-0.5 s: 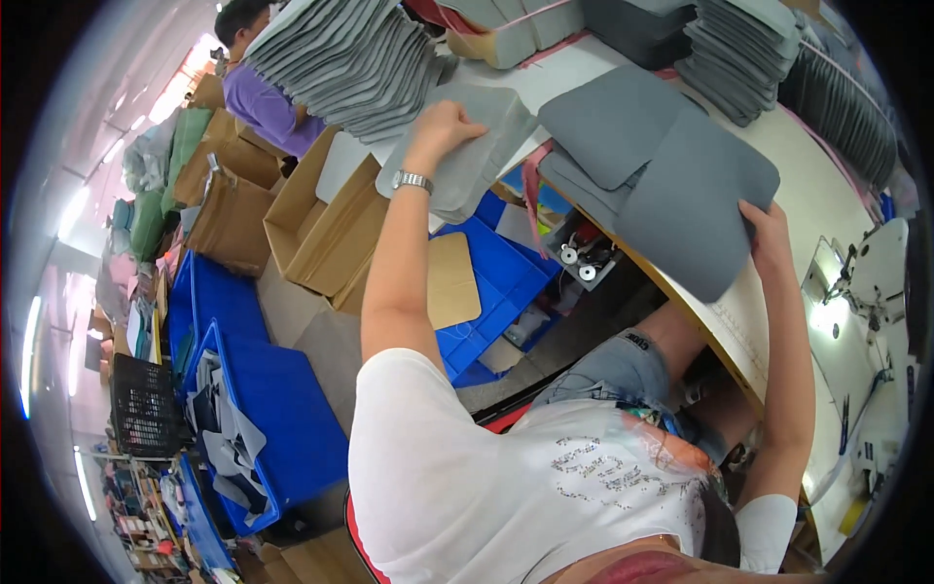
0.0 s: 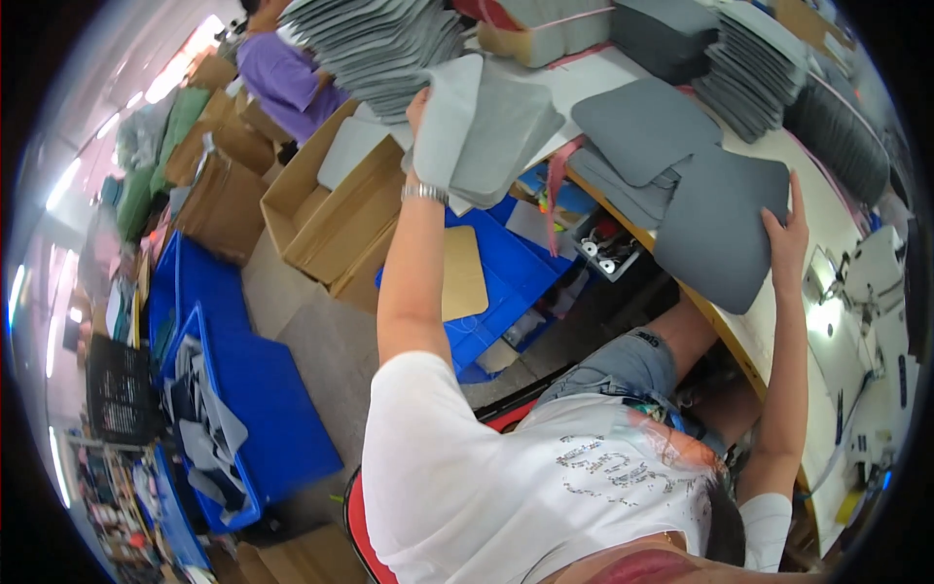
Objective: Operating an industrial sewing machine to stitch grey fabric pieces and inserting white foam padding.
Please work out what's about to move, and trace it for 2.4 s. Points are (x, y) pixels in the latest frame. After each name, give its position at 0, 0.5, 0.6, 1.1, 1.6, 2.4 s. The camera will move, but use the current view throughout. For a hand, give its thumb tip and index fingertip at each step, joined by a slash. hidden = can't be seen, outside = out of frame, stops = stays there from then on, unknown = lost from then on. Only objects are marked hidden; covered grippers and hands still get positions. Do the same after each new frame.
dark grey fabric piece: (721, 226) (738, 252) (753, 287) (778, 295) (784, 276) (786, 263)
light grey lining sheet: (445, 120) (743, 284) (746, 314) (759, 330) (756, 317) (763, 312)
left hand: (451, 90)/(458, 92) (752, 262)/(753, 250) (767, 254)/(775, 227) (775, 301)/(773, 298) (783, 283)/(780, 274) (788, 275)/(787, 266)
right hand: (764, 208)/(776, 171) (768, 274)/(755, 275) (773, 299)/(757, 300) (762, 337)/(756, 331) (769, 339)/(766, 338) (776, 342)/(772, 344)

